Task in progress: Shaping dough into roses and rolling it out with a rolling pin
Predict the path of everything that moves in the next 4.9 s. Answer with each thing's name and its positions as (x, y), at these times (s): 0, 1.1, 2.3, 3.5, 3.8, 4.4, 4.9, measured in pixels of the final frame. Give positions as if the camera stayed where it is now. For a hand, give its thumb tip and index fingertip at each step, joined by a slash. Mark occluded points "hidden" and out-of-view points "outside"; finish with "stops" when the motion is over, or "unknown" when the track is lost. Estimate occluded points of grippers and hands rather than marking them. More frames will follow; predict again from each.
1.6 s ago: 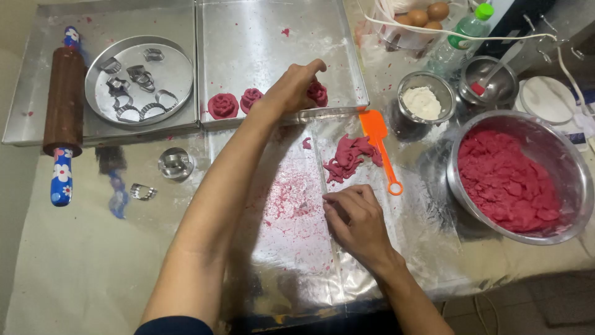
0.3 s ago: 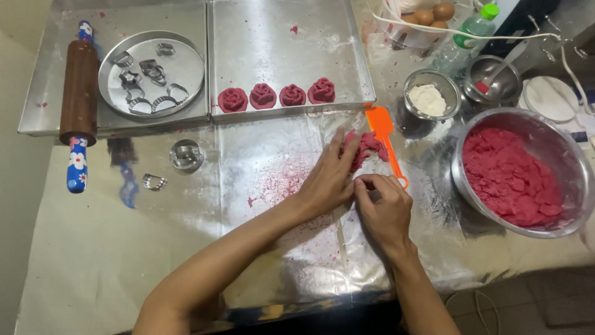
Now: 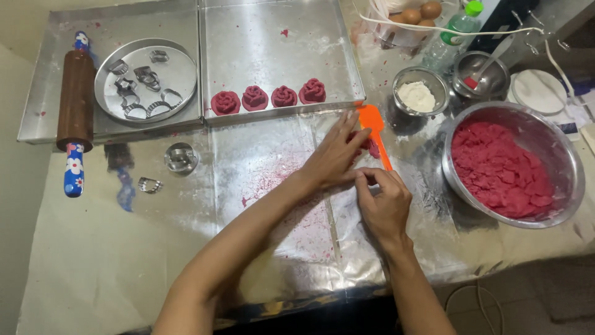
lump of red dough: (366, 147) hidden (332, 196) (326, 202) (325, 203) (276, 211) (303, 226)
left hand: (365, 175)/(371, 131) (351, 163)/(355, 150) (283, 179)/(290, 165) (324, 207)/(322, 202) (318, 230)/(320, 216) (269, 173)/(284, 193) (265, 188)/(321, 179)
right hand: (360, 172)/(359, 177) (362, 172)/(362, 177) (335, 156)/(331, 194) (319, 160)/(298, 185) (333, 156)/(321, 204) (275, 255)/(274, 190) (278, 278)/(279, 202)

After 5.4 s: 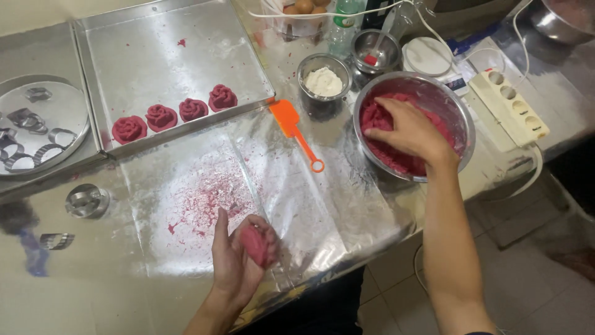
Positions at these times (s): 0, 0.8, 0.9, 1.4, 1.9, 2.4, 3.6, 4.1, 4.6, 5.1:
lump of red dough: (255, 245) (316, 207) (318, 205) (349, 190) (342, 190) (342, 193) (334, 192) (327, 192) (291, 185) (233, 194)
handful of crumbly red dough: hidden hidden hidden hidden hidden (374, 121) (377, 130) (407, 106) hidden hidden
left hand: (222, 210)/(263, 230) (306, 186)/(321, 186) (308, 184)/(322, 183) (341, 168)/(354, 170) (338, 168)/(349, 171) (336, 170)/(348, 175) (329, 168)/(341, 175) (322, 164)/(341, 173) (271, 145)/(308, 142) (225, 155)/(230, 178)
right hand: (366, 133)/(376, 99) (362, 136)/(365, 114) (360, 136)/(368, 119) (366, 125)/(363, 107) (364, 142)/(359, 115) (373, 131)/(363, 110) (371, 147)/(374, 129) (392, 109)/(390, 92) (282, 198)/(282, 160) (252, 245)/(243, 168)

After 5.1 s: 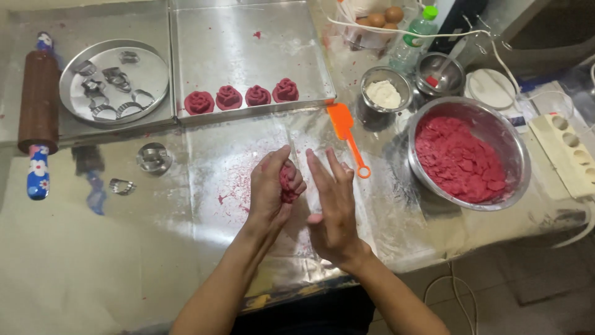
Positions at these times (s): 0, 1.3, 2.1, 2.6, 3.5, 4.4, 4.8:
lump of red dough: (288, 181) (224, 195) (302, 197) (240, 220) (263, 202) (263, 202) (263, 207)
left hand: (288, 144)/(288, 166) (191, 161)/(222, 180) (179, 203)/(245, 194) (229, 197)/(253, 179) (243, 172)/(258, 194) (228, 170)/(264, 189) (272, 215)/(262, 217)
right hand: (312, 227)/(311, 158) (261, 196)/(241, 167) (299, 164)/(286, 173) (229, 218)/(222, 178) (255, 194)/(282, 214) (259, 203)/(277, 211) (265, 199)/(284, 202)

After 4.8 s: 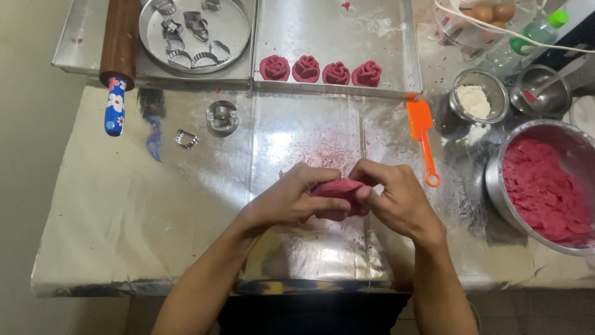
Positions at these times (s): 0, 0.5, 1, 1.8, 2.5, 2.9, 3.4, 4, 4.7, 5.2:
lump of red dough: (340, 195) (348, 183) (350, 192) (347, 214) (352, 195) (345, 199) (347, 182) (338, 172) (340, 197) (345, 182)
left hand: (350, 207)/(337, 205) (357, 177)/(352, 178) (352, 198)/(343, 208) (357, 214)/(360, 207) (353, 191)/(353, 177) (341, 196)/(339, 189) (340, 187)/(337, 180) (342, 174)/(340, 160) (353, 179)/(342, 192) (341, 174)/(337, 171)
right hand: (353, 189)/(357, 194) (371, 158)/(359, 161) (386, 159)/(355, 155) (351, 179)/(365, 200) (355, 152)/(358, 186) (339, 177)/(339, 176) (377, 152)/(360, 127) (368, 153)/(377, 134) (365, 156)/(341, 180) (365, 167)/(344, 159)

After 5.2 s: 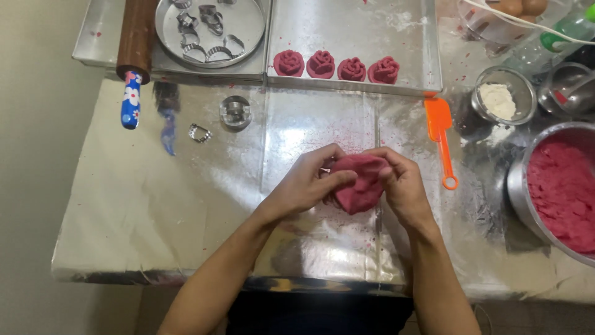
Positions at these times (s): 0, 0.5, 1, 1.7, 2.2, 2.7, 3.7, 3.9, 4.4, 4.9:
lump of red dough: (358, 182) (352, 191) (362, 177) (346, 175) (333, 201) (333, 204) (335, 175) (331, 169) (358, 178) (338, 189)
left hand: (354, 174)/(350, 170) (358, 170)/(347, 185) (367, 182)/(367, 183) (348, 158)/(352, 160) (352, 161)/(335, 181) (356, 165)/(323, 184) (349, 163)/(333, 156) (345, 161)/(338, 141) (348, 163)/(351, 144) (349, 148)/(368, 157)
right hand: (380, 167)/(358, 158) (361, 171)/(358, 180) (377, 157)/(380, 153) (378, 158)/(372, 141) (321, 219)/(345, 212) (312, 213)/(338, 219) (338, 177)/(325, 189) (371, 157)/(320, 177) (373, 149)/(349, 186) (318, 220)/(346, 173)

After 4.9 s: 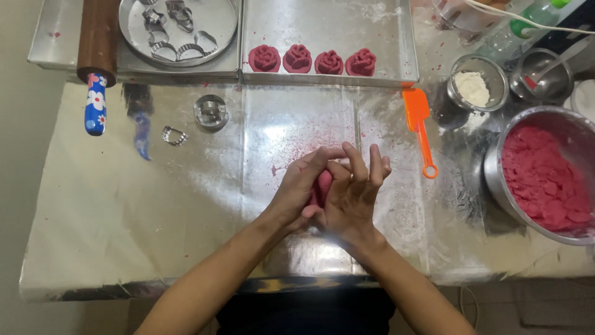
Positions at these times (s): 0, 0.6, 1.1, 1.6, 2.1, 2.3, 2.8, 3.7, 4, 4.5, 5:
lump of red dough: (322, 186) (305, 157) (339, 183) (285, 156) (293, 148) (287, 157) (301, 156) (289, 154) (284, 172) (281, 159) (302, 144)
left hand: (331, 144)/(351, 152) (278, 120)/(315, 158) (362, 215)/(358, 148) (315, 149)/(303, 158) (277, 120)/(288, 125) (254, 112)/(300, 129) (299, 135)/(301, 129) (269, 114)/(307, 132) (257, 118)/(298, 163) (265, 114)/(300, 141) (291, 135)/(300, 126)
right hand: (303, 219)/(330, 169) (340, 185)/(339, 138) (365, 150)/(316, 175) (370, 150)/(307, 172) (389, 139)/(344, 152) (385, 140)/(340, 158) (382, 140)/(339, 162) (375, 141)/(335, 166) stops

